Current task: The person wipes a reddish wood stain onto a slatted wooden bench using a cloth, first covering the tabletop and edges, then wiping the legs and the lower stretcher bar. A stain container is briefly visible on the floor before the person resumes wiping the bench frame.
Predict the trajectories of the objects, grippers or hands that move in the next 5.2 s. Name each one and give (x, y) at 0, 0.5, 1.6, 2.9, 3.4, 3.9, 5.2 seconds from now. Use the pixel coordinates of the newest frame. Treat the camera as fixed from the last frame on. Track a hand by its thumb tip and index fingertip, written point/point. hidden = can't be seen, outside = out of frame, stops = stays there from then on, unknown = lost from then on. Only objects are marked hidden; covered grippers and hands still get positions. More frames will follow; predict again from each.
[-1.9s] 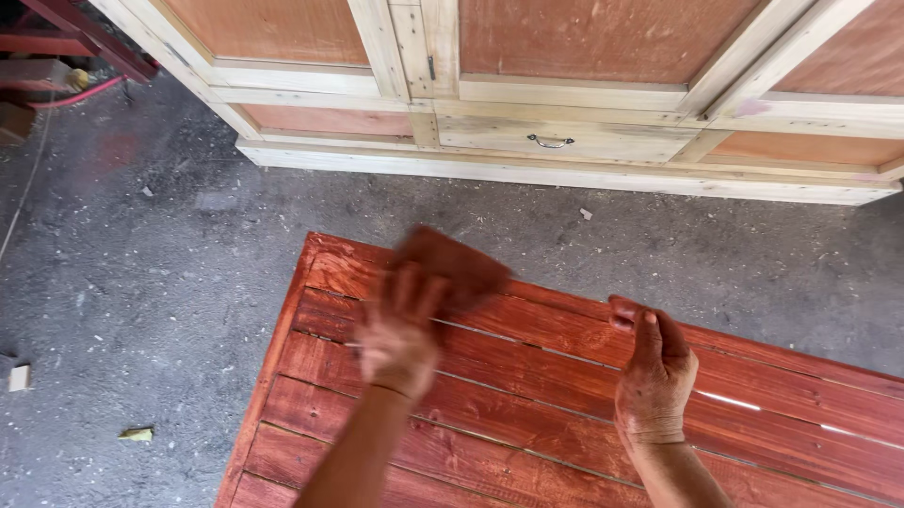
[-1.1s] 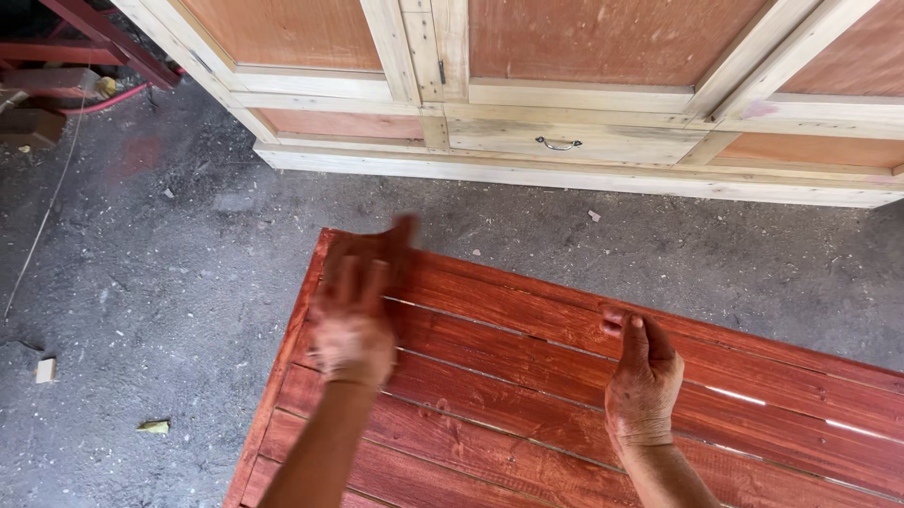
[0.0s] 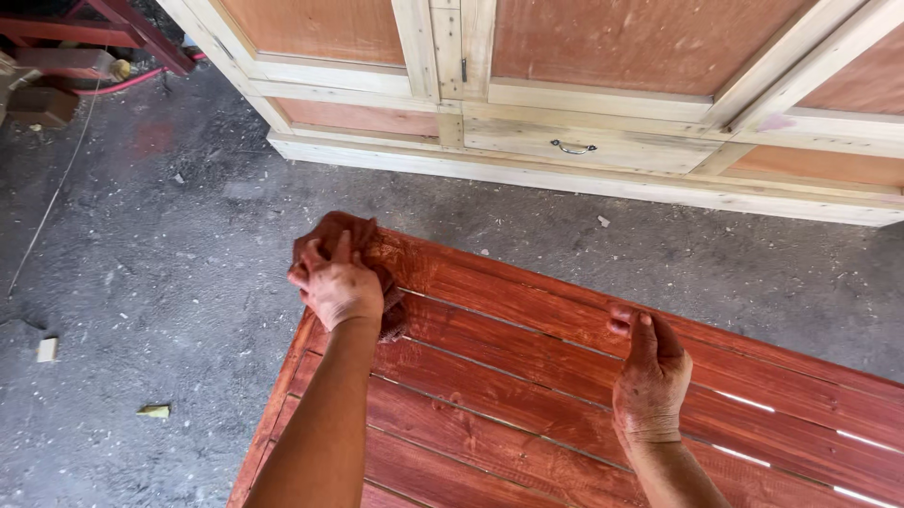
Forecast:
reddish-brown stained cloth: (350, 260) (530, 298) (528, 284) (388, 254) (268, 305) (299, 342) outside
left hand: (362, 262)/(357, 237) (546, 346)/(553, 295) (523, 317)/(540, 288) (357, 287)/(371, 243) (258, 303)/(265, 286) (309, 362)/(285, 329) outside
right hand: (644, 316)/(620, 307) (712, 330)/(682, 321) (739, 349)/(709, 338) (716, 322)/(686, 313) (726, 328)/(695, 317) (778, 370)/(746, 356) outside

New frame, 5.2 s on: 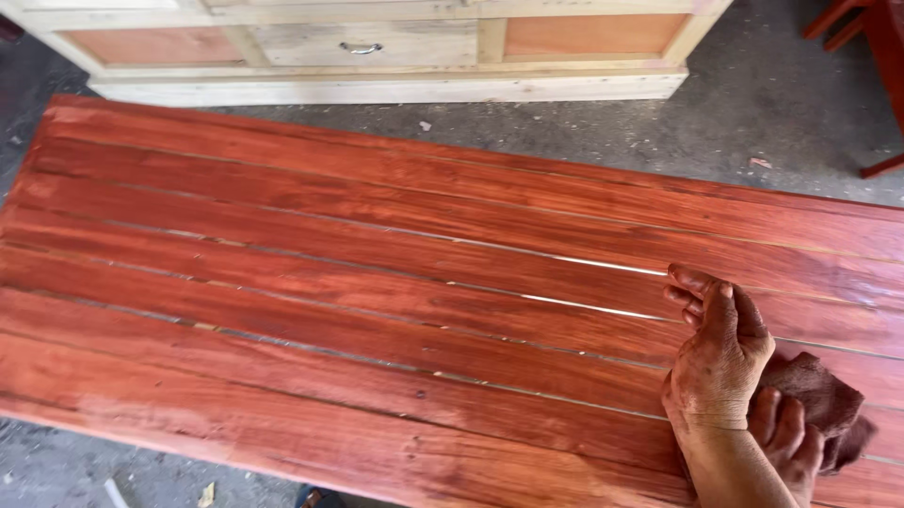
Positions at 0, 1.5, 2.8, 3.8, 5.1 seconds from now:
reddish-brown stained cloth: (811, 404) (200, 368) (45, 173) (201, 158) (825, 241)
left hand: (654, 414)/(659, 359) (224, 420)/(205, 380) (67, 166)/(61, 146) (234, 176)/(213, 141) (866, 278)/(847, 230)
right hand: (723, 284)/(690, 278) (365, 347)/(350, 344) (336, 170)/(322, 169) (483, 197)/(462, 190) outside

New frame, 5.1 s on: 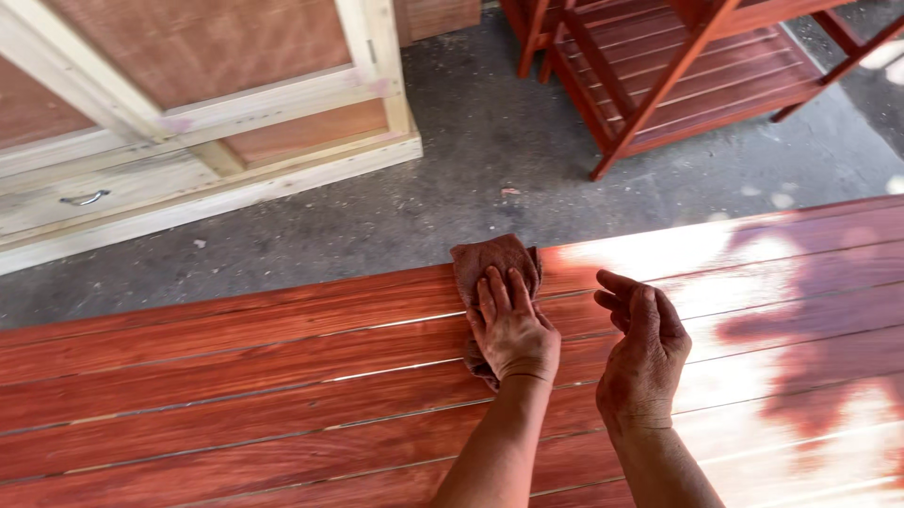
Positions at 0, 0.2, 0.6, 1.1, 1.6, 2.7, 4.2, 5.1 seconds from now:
reddish-brown stained cloth: (496, 282) (558, 270) (738, 248) outside outside (534, 378) outside outside
left hand: (534, 306)/(508, 268) (599, 293)/(575, 258) (787, 279)/(757, 232) outside outside (560, 430)/(548, 378) outside outside
right hand: (648, 288)/(614, 279) (747, 280)/(707, 270) outside outside outside (586, 296)/(552, 300) outside outside

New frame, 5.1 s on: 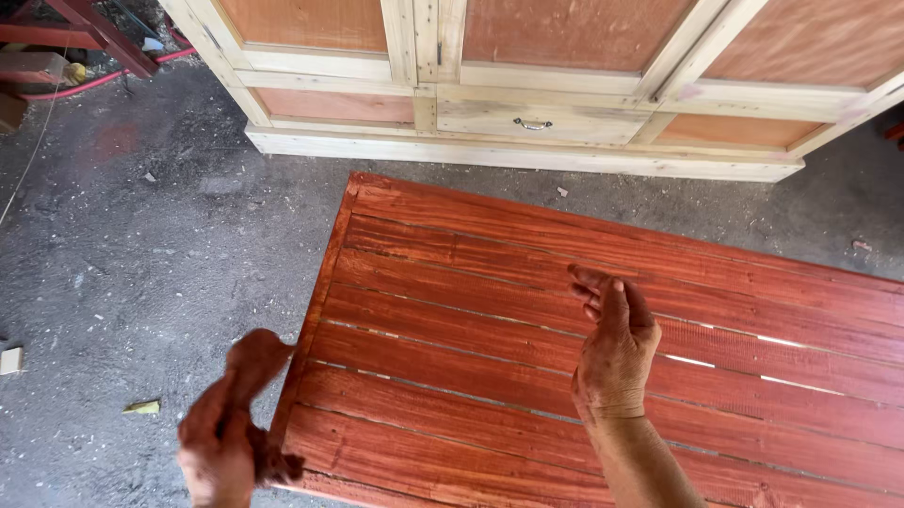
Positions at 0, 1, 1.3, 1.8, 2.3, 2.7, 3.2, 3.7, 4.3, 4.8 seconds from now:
reddish-brown stained cloth: (249, 392) (537, 441) (689, 473) outside outside outside outside outside outside outside
left hand: (241, 402)/(233, 370) (559, 471)/(543, 430) outside/(698, 464) outside outside outside outside outside outside outside
right hand: (614, 283)/(584, 278) outside/(861, 378) outside outside outside outside outside outside outside outside

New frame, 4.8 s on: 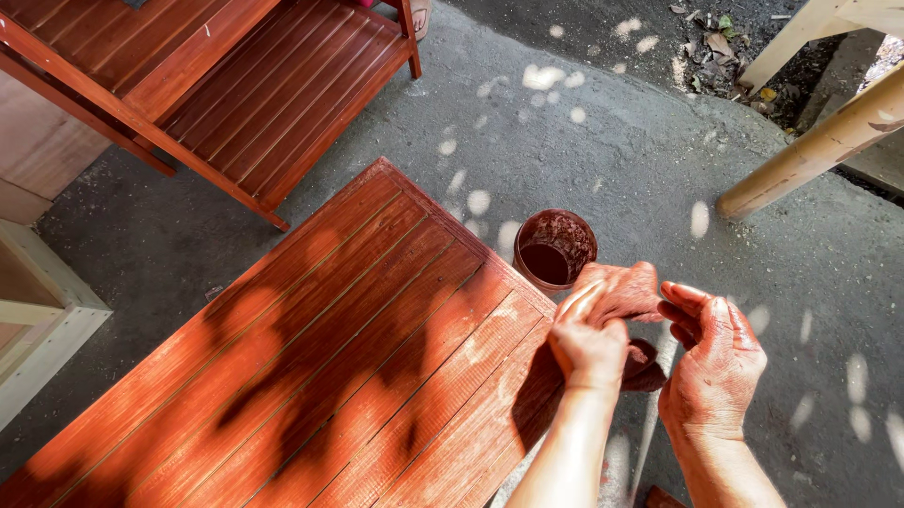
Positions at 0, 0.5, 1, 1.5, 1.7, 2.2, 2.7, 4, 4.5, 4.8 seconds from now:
reddish-brown stained cloth: (621, 308) (486, 333) (644, 364) (573, 389) (575, 403) (567, 308) (429, 400) outside outside outside
left hand: (609, 316)/(603, 285) (507, 358)/(483, 327) (671, 359)/(667, 345) (598, 424)/(592, 395) (577, 400)/(583, 394) (615, 331)/(576, 288) (460, 446)/(428, 389) outside outside outside
right hand: (715, 302)/(680, 293) (703, 305)/(665, 297) (716, 297)/(682, 289) (659, 334)/(626, 327) (664, 348)/(629, 339) (692, 326)/(652, 319) (437, 431)/(413, 422) outside outside outside

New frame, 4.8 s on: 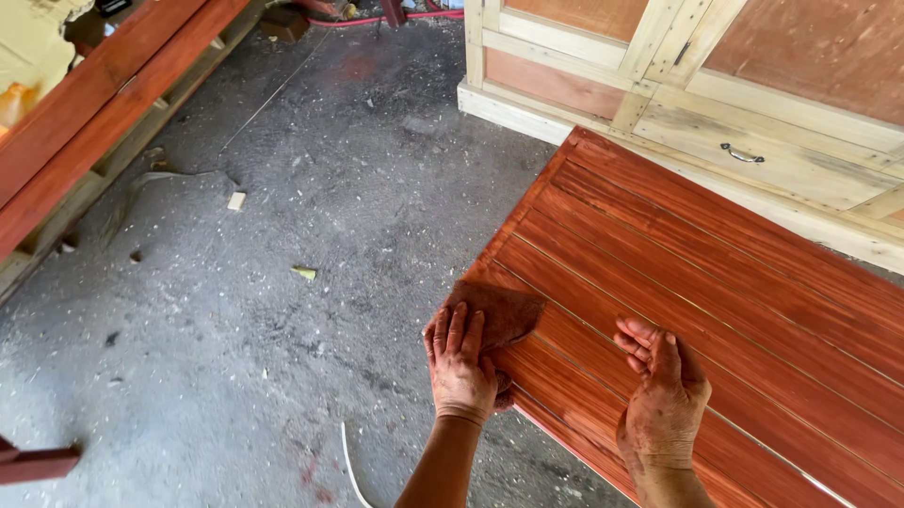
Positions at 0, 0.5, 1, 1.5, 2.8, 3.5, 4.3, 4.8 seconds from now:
reddish-brown stained cloth: (492, 319) (447, 330) (512, 284) (541, 267) (546, 202) (536, 233) (561, 232) (518, 334)
left hand: (484, 359)/(477, 311) (444, 295)/(448, 276) (529, 259)/(535, 241) (536, 263)/(546, 249) (537, 205)/(562, 188) (524, 249)/(546, 236) (547, 247)/(562, 233) (506, 345)/(518, 335)
right hand: (669, 335)/(638, 328) (644, 232)/(618, 230) (676, 180)/(652, 177) (668, 184)/(652, 179) (556, 313)/(565, 296) (461, 384)/(486, 365) (414, 399)/(443, 388) (360, 456)/(393, 436)

